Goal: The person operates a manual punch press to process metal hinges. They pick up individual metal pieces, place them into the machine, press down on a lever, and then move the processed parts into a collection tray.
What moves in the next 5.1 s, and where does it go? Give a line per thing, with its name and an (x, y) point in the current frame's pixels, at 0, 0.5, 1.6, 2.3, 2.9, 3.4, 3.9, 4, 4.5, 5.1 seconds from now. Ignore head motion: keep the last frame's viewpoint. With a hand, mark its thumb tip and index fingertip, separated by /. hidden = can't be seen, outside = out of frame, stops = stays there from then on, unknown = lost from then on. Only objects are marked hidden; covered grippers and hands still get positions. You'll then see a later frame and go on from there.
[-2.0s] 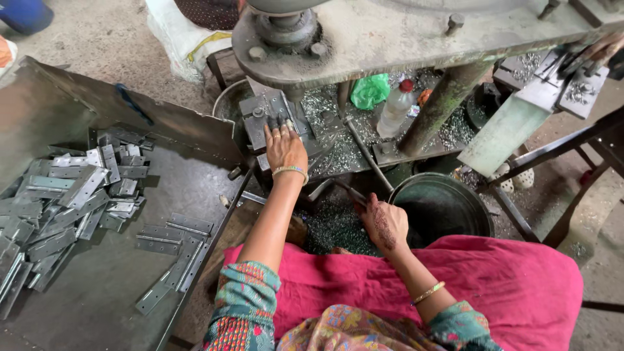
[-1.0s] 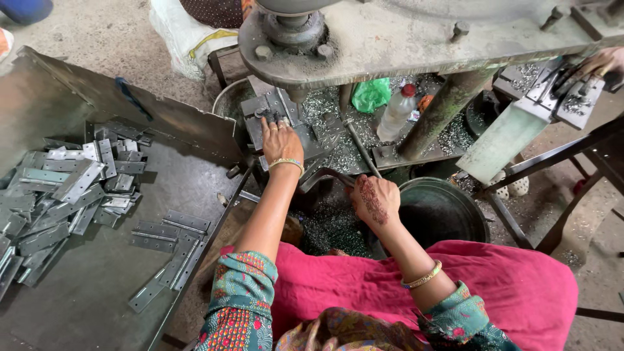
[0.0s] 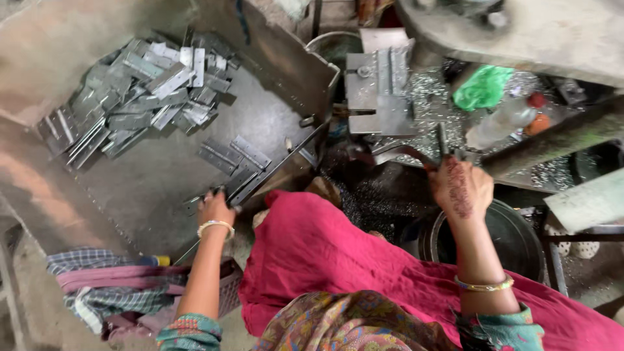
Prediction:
bent metal press lever: (421, 159) (415, 154) (412, 157) (416, 173) (412, 178) (412, 172) (408, 160) (410, 163) (410, 170) (410, 169)
steel hinge: (241, 183) (241, 173) (394, 96) (400, 93) (396, 97) (398, 85) (393, 77) (391, 76) (392, 77) (386, 75)
left hand: (237, 205)/(220, 187) (241, 183)/(226, 166) (368, 115)/(362, 92) (384, 129)/(374, 111) (380, 130)/(372, 108) (382, 113)/(374, 108) (381, 105)/(375, 103) (381, 104)/(373, 99) (377, 99)/(373, 95) (373, 100)/(373, 82)
right hand: (430, 175)/(448, 176) (425, 169)/(442, 168) (419, 168)/(431, 172) (422, 188)/(430, 192) (417, 200)/(426, 197) (421, 189)/(426, 195) (414, 180)/(420, 186) (417, 183)/(425, 187) (417, 192)/(422, 196) (413, 186)/(424, 193)

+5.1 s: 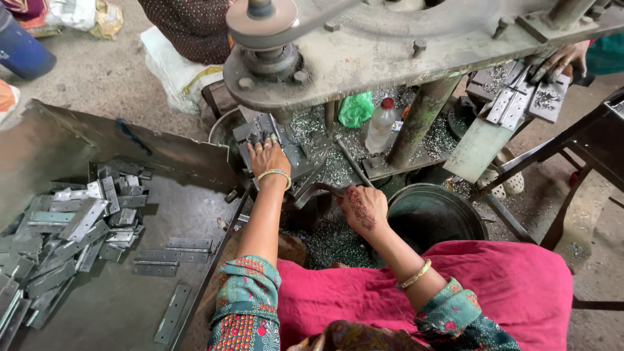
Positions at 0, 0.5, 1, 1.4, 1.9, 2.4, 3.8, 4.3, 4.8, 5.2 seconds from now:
bent metal press lever: (334, 191) (345, 202) (330, 190) (332, 188) (333, 189) (343, 195) (335, 184) (347, 205) (328, 180) (315, 182)
steel hinge: (266, 130) (266, 124) (301, 160) (288, 152) (281, 149) (280, 147) (271, 128) (267, 128) hidden hidden
steel hinge: (189, 248) (189, 248) (189, 248) (189, 248) (189, 248) (189, 248) (189, 248) (189, 248) (173, 241) (190, 248)
steel hinge: (156, 263) (156, 263) (156, 263) (156, 263) (156, 263) (156, 263) (156, 263) (156, 263) (156, 263) (143, 268)
left hand: (277, 148)/(271, 135) (281, 143)/(273, 130) (295, 161)/(290, 161) (299, 155)/(295, 150) (295, 163)/(281, 154) (286, 168)/(280, 162) (280, 149)/(274, 145) (278, 146)/(272, 139) (208, 227)/(200, 220) (197, 240)/(169, 235)
right hand: (343, 204)/(355, 205) (353, 217)/(363, 216) (340, 199)/(348, 202) (343, 196)/(351, 200) (339, 199)/(350, 202) (350, 210)/(359, 205) (347, 192)/(355, 198) (359, 224)/(367, 214) (333, 183)/(350, 177) (322, 176)/(336, 171)

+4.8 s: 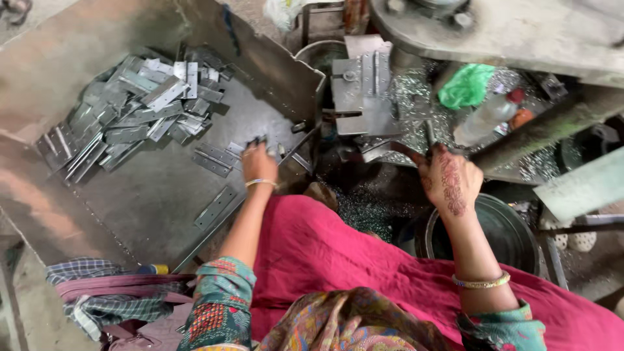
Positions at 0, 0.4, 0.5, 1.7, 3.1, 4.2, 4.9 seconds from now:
bent metal press lever: (411, 154) (400, 151) (400, 152) (409, 153) (403, 157) (410, 174) (401, 162)
steel hinge: (240, 153) (246, 166) (247, 164) (246, 176) (392, 96) (388, 89) (386, 86)
steel hinge: (213, 160) (203, 167) (205, 165) hidden (205, 178) stops
left hand: (269, 153)/(264, 144) (251, 162)/(229, 147) (253, 162)/(229, 147) (240, 162)/(223, 156) (378, 132)/(368, 115) (368, 115)/(364, 110) (366, 111)/(363, 109)
right hand: (416, 159)/(435, 160) (412, 147)/(428, 148) (412, 146)/(429, 152) (421, 151)/(432, 155) (412, 173)/(418, 172) (413, 188)/(423, 190) (411, 178)/(417, 182)

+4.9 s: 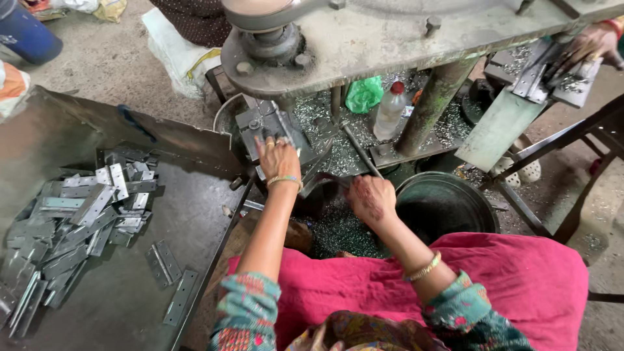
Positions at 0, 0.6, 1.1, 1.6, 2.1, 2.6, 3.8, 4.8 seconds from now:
bent metal press lever: (339, 181) (343, 182) (356, 192) (345, 179) (341, 176) (334, 177) (341, 182) (346, 187)
steel hinge: (284, 130) (279, 119) (282, 115) (312, 138) (312, 149) (295, 140) (289, 143) (287, 133)
left hand: (289, 149)/(287, 147) (284, 140)/(282, 139) (290, 135)/(282, 120) (314, 143)/(317, 137) (306, 153)/(306, 143) (300, 143)/(298, 136) (294, 161)/(288, 154) (296, 153)/(292, 149)
right hand: (353, 192)/(361, 194) (356, 195)/(364, 195) (366, 203)/(375, 204) (353, 185)/(365, 181) (354, 181)/(362, 180) (353, 188)/(356, 184) (357, 195)/(362, 198) (358, 202)/(367, 200)

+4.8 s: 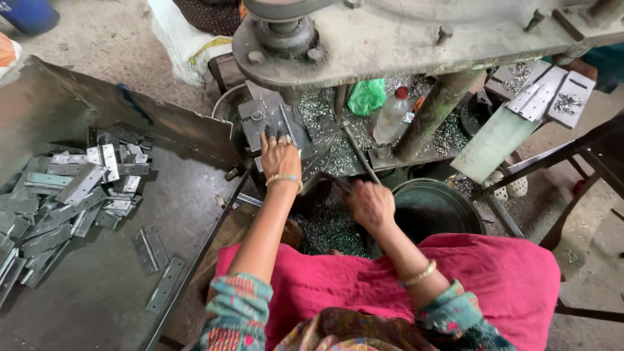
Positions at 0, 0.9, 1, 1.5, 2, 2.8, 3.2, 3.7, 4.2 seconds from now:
bent metal press lever: (340, 182) (349, 193) (347, 188) (358, 192) (329, 176) (329, 176) (329, 176) (329, 176) (329, 165)
steel hinge: (285, 125) (276, 108) (273, 106) (277, 103) hidden hidden hidden hidden hidden
steel hinge: (166, 285) (166, 285) (166, 285) (166, 285) (161, 292) (166, 280) (169, 273) (271, 182) (291, 140)
left hand: (293, 145)/(289, 141) (285, 133)/(280, 128) (286, 130)/(280, 121) (294, 132)/(288, 121) (175, 268)/(152, 269) (174, 274)/(173, 269) (169, 270)/(170, 268) (270, 166)/(256, 154) (303, 169)/(296, 146)
right hand: (352, 198)/(360, 197) (358, 212)/(369, 207) (355, 203)/(364, 198) (365, 212)/(375, 210) (300, 242)/(295, 220) (285, 245)/(282, 228) (311, 253)/(310, 237) (436, 261)/(442, 251) (346, 172)/(349, 173)

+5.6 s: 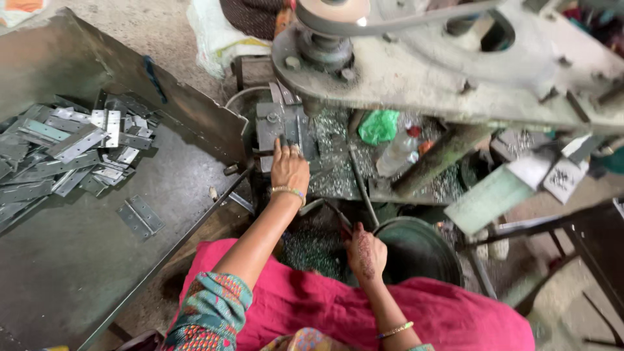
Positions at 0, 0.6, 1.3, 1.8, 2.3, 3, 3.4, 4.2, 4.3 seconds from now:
bent metal press lever: (342, 218) (343, 212) (337, 205) (335, 203) (332, 199) (333, 196) (333, 196) (335, 205) (338, 202)
steel hinge: (296, 132) (293, 120) (295, 123) (288, 119) (290, 118) (308, 141) (301, 153) (297, 143) (298, 139)
left hand: (305, 156)/(299, 154) (299, 147)/(296, 144) (297, 142)/(294, 140) (291, 139)/(288, 134) (294, 138)/(291, 129) (314, 144)/(311, 142) (311, 172)/(297, 154) (295, 162)/(292, 156) (295, 159)/(292, 154)
right hand: (349, 240)/(360, 233) (346, 233)/(356, 230) (346, 220)/(353, 224) (343, 221)/(351, 223) (336, 215)/(348, 219) (336, 208)/(346, 212) (337, 211)/(347, 216) (343, 223)/(350, 222) (344, 228)/(352, 225)

